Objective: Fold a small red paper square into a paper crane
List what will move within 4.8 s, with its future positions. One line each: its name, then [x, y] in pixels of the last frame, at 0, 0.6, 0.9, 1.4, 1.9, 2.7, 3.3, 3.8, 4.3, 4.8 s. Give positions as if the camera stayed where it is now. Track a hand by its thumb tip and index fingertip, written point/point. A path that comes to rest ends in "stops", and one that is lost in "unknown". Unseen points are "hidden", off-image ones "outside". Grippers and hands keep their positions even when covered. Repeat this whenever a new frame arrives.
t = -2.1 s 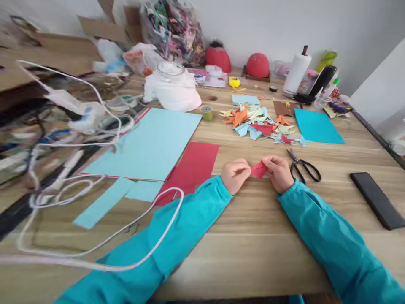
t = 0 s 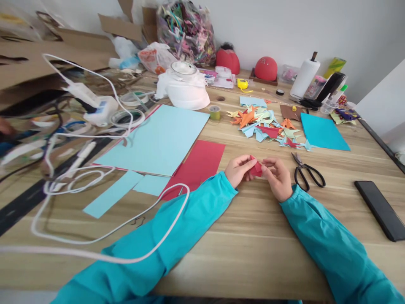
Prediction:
right hand: [262, 168]/[262, 161] [257, 170]/[256, 172] [257, 170]/[257, 174] [257, 171]/[257, 175] [260, 169]/[259, 171] stops

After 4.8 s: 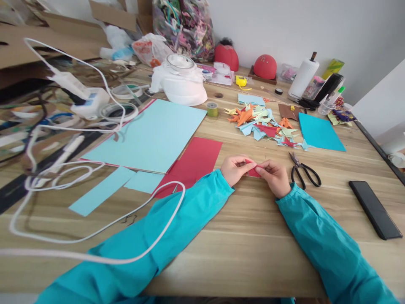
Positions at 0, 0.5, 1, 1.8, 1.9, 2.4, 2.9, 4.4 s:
small red origami paper: [253, 171] [254, 176] [258, 172] [259, 172] [259, 172] [261, 170] [264, 166] [251, 173]
right hand: [255, 170]/[257, 170] [255, 172]/[258, 176] [259, 166]/[262, 169] [259, 166]/[259, 167] [259, 166]/[259, 168] [262, 163]/[263, 166] [267, 160]/[268, 162] [256, 172]/[257, 177]

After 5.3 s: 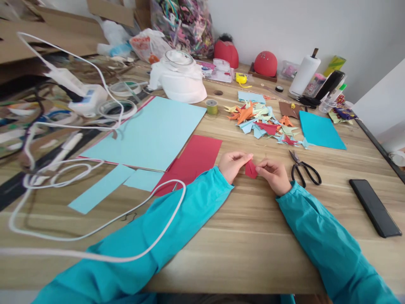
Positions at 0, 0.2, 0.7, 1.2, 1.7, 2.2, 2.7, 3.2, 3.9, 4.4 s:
small red origami paper: [251, 170] [255, 160] [257, 172] [258, 174] [257, 176] [258, 175] [258, 173] [260, 175] [260, 173] [256, 162]
left hand: [254, 155]/[252, 159] [260, 162]/[255, 153] [261, 173]/[258, 173] [263, 177]/[259, 175] [262, 176]/[256, 177] [262, 177]/[257, 176] [262, 172]/[257, 176] [263, 174]/[259, 178] [263, 175]/[257, 181] [257, 159]/[256, 161]
right hand: [255, 168]/[257, 170] [260, 162]/[259, 164] [259, 166]/[260, 168] [263, 163]/[263, 167] [257, 170]/[259, 168] [260, 165]/[262, 170] [256, 168]/[261, 172] [263, 161]/[263, 173] stops

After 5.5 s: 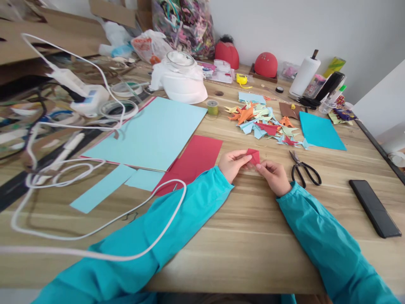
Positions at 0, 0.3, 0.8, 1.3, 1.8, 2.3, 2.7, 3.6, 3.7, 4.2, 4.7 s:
small red origami paper: [254, 157] [257, 166] [257, 167] [256, 168] [255, 168] [254, 168] [257, 168] [257, 167] [257, 167] [256, 171] [257, 173]
left hand: [255, 156]/[255, 153] [259, 164]/[259, 156] [257, 162]/[258, 160] [254, 163]/[255, 160] [263, 165]/[259, 165] [261, 167]/[257, 166] [259, 160]/[259, 167] [256, 158]/[256, 168] [257, 159]/[256, 168] [260, 164]/[257, 170] [259, 167]/[257, 173]
right hand: [256, 165]/[258, 172] [259, 165]/[260, 159] [260, 164]/[265, 162] [261, 165]/[262, 165] [261, 165]/[259, 164] [259, 164]/[257, 164] [260, 163]/[260, 163] [261, 162]/[262, 166] [261, 162]/[261, 165] [259, 164]/[260, 169] [258, 165]/[260, 171]

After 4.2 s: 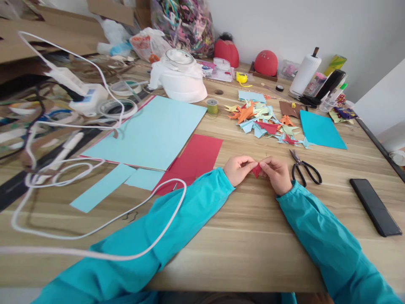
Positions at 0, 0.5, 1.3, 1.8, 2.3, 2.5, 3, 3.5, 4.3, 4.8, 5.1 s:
small red origami paper: [256, 170] [257, 172] [258, 182] [260, 184] [261, 184] [260, 181] [258, 184] [258, 184] [259, 179] [258, 176] [258, 175]
left hand: [260, 163]/[258, 169] [259, 165]/[258, 172] [266, 173]/[258, 181] [265, 174]/[258, 183] [265, 176]/[254, 183] [262, 171]/[256, 180] [263, 177]/[261, 181] [262, 176]/[255, 182] [262, 170]/[247, 178] [259, 162]/[250, 176] [260, 165]/[250, 175]
right hand: [260, 163]/[260, 168] [259, 164]/[260, 170] [255, 170]/[251, 183] [255, 172]/[253, 184] [255, 175]/[268, 186] [259, 168]/[268, 184] [256, 170]/[256, 185] [255, 172]/[264, 187] [260, 165]/[268, 182] stops

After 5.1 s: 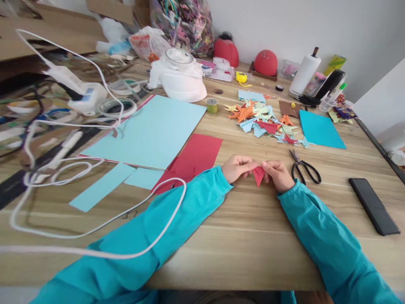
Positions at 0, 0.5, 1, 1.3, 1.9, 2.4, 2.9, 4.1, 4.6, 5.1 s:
small red origami paper: [258, 174] [258, 165] [262, 165] [260, 165] [258, 165] stops
left hand: [260, 164]/[250, 175] [253, 153]/[251, 164] [259, 165]/[265, 157] [261, 171]/[259, 162] [260, 163]/[252, 161] [259, 161]/[256, 159] [260, 164]/[255, 164] [263, 164]/[259, 165] [261, 164]/[257, 163] [260, 162]/[257, 165]
right hand: [261, 162]/[266, 180] [261, 163]/[261, 170] [263, 162]/[260, 168] [260, 163]/[257, 165] [263, 160]/[258, 165] [260, 163]/[259, 158] [258, 164]/[256, 160] [261, 162]/[261, 159] [262, 160]/[260, 164] [260, 161]/[261, 164]

